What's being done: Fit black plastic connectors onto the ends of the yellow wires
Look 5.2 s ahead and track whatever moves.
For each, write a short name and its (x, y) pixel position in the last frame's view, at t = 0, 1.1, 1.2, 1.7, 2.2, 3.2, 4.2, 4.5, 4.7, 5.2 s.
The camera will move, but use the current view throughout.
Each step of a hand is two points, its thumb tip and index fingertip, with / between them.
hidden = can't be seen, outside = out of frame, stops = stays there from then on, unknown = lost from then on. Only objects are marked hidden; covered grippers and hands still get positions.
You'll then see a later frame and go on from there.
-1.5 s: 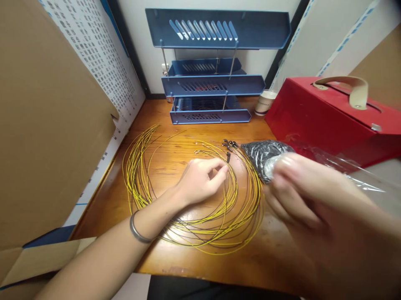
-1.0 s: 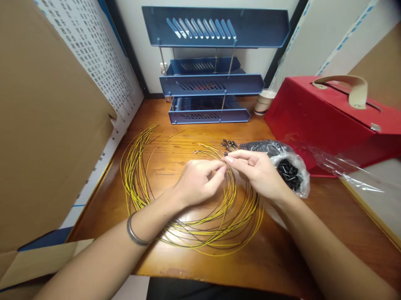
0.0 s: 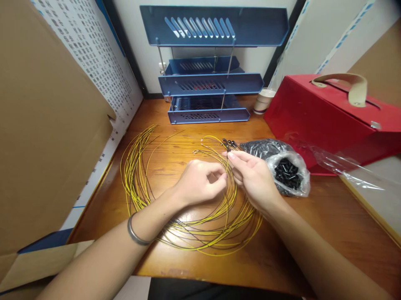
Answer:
left hand: (224, 177)/(224, 182) (230, 163)/(225, 174) (230, 163)/(225, 173) (229, 162)/(223, 174) (228, 165)/(224, 173) (230, 163)/(226, 172) (227, 170)/(228, 174) (229, 166)/(229, 174) (229, 166)/(227, 176) (229, 164)/(228, 173)

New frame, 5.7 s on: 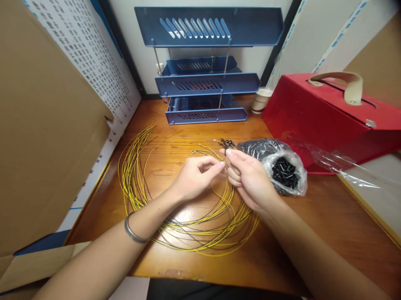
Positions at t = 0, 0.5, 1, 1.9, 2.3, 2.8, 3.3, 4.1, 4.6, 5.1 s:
left hand: (226, 165)/(227, 174) (224, 164)/(225, 169) (225, 166)/(225, 171) (215, 153)/(216, 152) (215, 155)/(218, 154) (215, 156)/(219, 156) (216, 156)/(217, 155) (214, 156)/(216, 156) (215, 158)/(216, 160) (216, 160)/(217, 161)
right hand: (225, 151)/(221, 153) (220, 154)/(216, 157) (223, 152)/(219, 154) (220, 157)/(216, 159) (220, 157)/(223, 163) (220, 158)/(222, 164) (222, 157)/(221, 161) (222, 158)/(220, 162) (221, 160)/(219, 165) (220, 162)/(219, 169)

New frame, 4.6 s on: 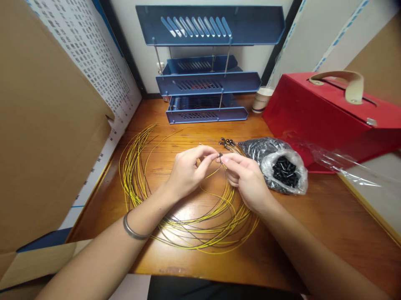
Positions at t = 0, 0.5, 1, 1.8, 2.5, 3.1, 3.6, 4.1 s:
yellow wire with black connector: (221, 157) (222, 158) (225, 153) (221, 156) (221, 157) (239, 140) (254, 94) (235, 139)
left hand: (216, 157)/(217, 158) (217, 159)/(218, 159) (222, 161)/(222, 167) (216, 155)/(218, 154) (215, 159)/(218, 157) (219, 158)/(218, 155) (245, 202)/(249, 180) (244, 219)/(248, 221)
right hand: (221, 158)/(219, 163) (221, 160)/(220, 167) (223, 153)/(219, 156) (221, 156)/(219, 161) (218, 159)/(216, 165) (237, 140)/(234, 145) (252, 89)/(247, 96) (237, 135)/(235, 144)

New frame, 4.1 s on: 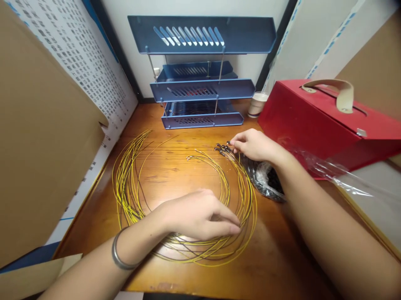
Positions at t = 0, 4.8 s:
left hand: (238, 232)/(242, 232) (225, 144)/(225, 145)
right hand: (232, 142)/(230, 150) (232, 145)/(228, 131)

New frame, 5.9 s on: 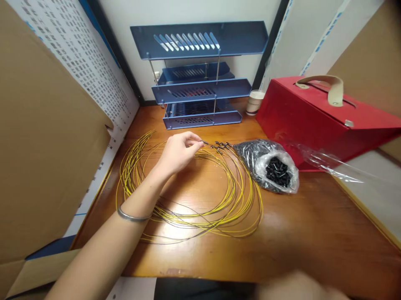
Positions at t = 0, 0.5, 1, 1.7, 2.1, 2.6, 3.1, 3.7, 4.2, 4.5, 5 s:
yellow wire with black connector: (206, 143) (210, 156) (212, 158) (211, 158) (210, 157) (211, 158) (211, 158) (225, 146) (220, 144) hidden hidden
left hand: (203, 144)/(202, 144) (207, 158)/(206, 156) (209, 162)/(209, 158) (209, 163)/(210, 157) (207, 163)/(210, 157) (207, 163)/(210, 157) (207, 163)/(210, 156) (189, 156)/(190, 150) (187, 157)/(188, 157) (189, 157)/(188, 159) (191, 151)/(191, 152)

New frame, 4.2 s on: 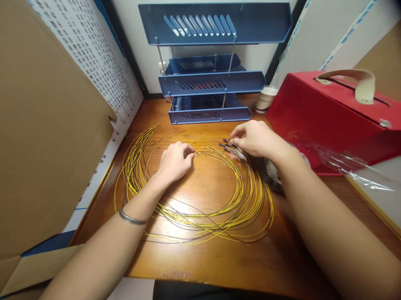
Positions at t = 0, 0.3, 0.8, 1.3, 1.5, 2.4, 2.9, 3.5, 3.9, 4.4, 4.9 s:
yellow wire with bare metal terminal: hidden hidden hidden (210, 144) (210, 147) (208, 151) (209, 146) (209, 150) (208, 149) (208, 147) (211, 131)
left hand: (193, 154)/(193, 154) (195, 154)/(193, 156) (198, 148)/(198, 148) (197, 155)/(194, 151) (195, 158)/(191, 158) (202, 151)/(201, 148) (198, 156)/(194, 155) (198, 149)/(196, 151) (203, 145)/(202, 147) (203, 150)/(205, 149) (223, 184)/(219, 186)
right hand: (232, 142)/(230, 140) (233, 151)/(227, 153) (218, 150)/(212, 147) (218, 149)/(215, 151) (217, 151)/(215, 152) (213, 151)/(212, 153) (215, 149)/(214, 150) (216, 153)/(213, 155) (214, 153)/(210, 155) (213, 148)/(210, 151) (213, 135)/(211, 139)

